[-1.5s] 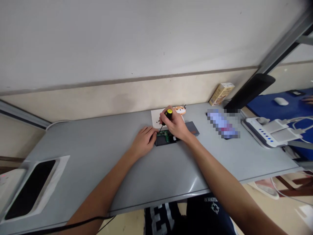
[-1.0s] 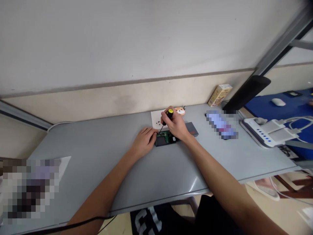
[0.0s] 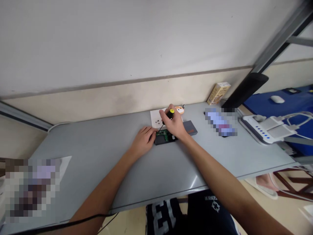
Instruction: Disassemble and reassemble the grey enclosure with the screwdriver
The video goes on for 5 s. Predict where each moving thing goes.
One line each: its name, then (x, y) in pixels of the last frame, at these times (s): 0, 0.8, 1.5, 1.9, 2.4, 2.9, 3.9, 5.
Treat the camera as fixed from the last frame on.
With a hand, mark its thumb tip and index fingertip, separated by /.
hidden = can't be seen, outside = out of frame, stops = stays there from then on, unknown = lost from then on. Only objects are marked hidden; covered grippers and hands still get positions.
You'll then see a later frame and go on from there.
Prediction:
right hand: (160, 111)/(166, 115) (168, 104)/(168, 109) (165, 108)/(164, 113) (167, 105)/(159, 110) (171, 102)/(166, 110) (170, 103)/(165, 111) (168, 105)/(163, 113) (162, 109)/(161, 115)

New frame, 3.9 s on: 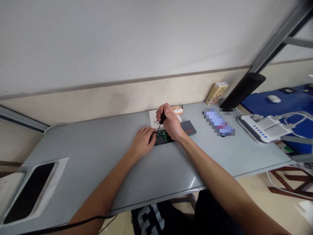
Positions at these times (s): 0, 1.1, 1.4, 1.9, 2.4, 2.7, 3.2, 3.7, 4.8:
right hand: (167, 105)/(162, 113) (161, 110)/(160, 115) (167, 105)/(163, 111) (170, 101)/(163, 110) (167, 104)/(166, 112) (170, 102)/(163, 109) (170, 102)/(163, 107) (169, 102)/(166, 109) (166, 105)/(161, 112)

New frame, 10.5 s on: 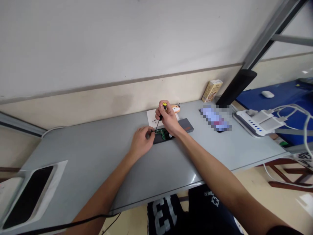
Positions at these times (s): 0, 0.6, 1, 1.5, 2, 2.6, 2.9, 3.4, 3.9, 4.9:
black and yellow screwdriver: (162, 114) (160, 114) (161, 115) (164, 115) (165, 115) (160, 113) (178, 106) (188, 125) (175, 137) (173, 115)
grey enclosure cover: (186, 125) (186, 125) (186, 125) (186, 125) (186, 125) (186, 125) (186, 125) (177, 128) (164, 135) (163, 128)
left hand: (154, 133)/(155, 132) (152, 134)/(154, 133) (153, 134)/(154, 132) (153, 134)/(154, 133) (153, 134)/(154, 132) (153, 134)/(155, 132) (155, 135)/(156, 132) (157, 146)/(159, 131) (162, 147)/(158, 126) (156, 132)/(158, 132)
right hand: (161, 105)/(161, 107) (158, 106)/(158, 108) (159, 105)/(160, 109) (162, 102)/(164, 110) (162, 102)/(164, 110) (159, 105)/(156, 105) (170, 108)/(166, 103) (185, 131)/(178, 126) (173, 141)/(167, 133) (174, 110)/(173, 115)

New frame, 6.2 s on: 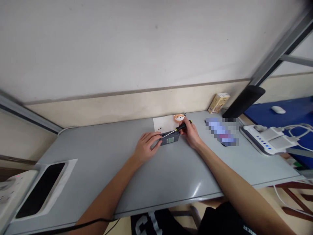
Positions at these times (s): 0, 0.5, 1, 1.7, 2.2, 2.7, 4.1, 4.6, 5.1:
black and yellow screwdriver: (179, 128) (178, 126) (177, 126) (187, 121) (192, 123) (192, 123) (178, 125) (183, 122) (184, 122)
left hand: (160, 141)/(162, 139) (158, 141)/(161, 141) (155, 140)/(158, 137) (164, 135)/(166, 131) (169, 138)/(174, 135) (169, 138)/(174, 134) (166, 141)/(173, 135) (163, 138)/(163, 134) (168, 146)/(168, 133)
right hand: (185, 117)/(180, 125) (180, 120)/(178, 125) (178, 121)/(175, 125) (193, 113)/(187, 120) (196, 114)/(194, 120) (195, 115)/(193, 120) (180, 122)/(177, 122) (189, 116)/(184, 120) (190, 116)/(185, 120)

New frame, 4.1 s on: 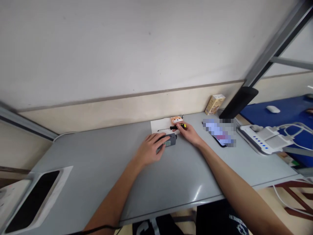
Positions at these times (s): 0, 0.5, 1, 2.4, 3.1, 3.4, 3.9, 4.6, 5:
black and yellow screwdriver: (176, 128) (180, 125) (181, 124) (179, 129) (181, 128) (182, 130) (179, 129) stops
grey enclosure cover: (169, 138) hidden hidden (168, 144) stops
left hand: (163, 145)/(171, 138) (161, 141)/(161, 137) (165, 149)/(166, 136) (155, 140)/(160, 137) (152, 141)/(159, 139) stops
right hand: (177, 124)/(174, 125) (185, 118)/(181, 123) (186, 118)/(182, 122) (184, 121)/(179, 127) stops

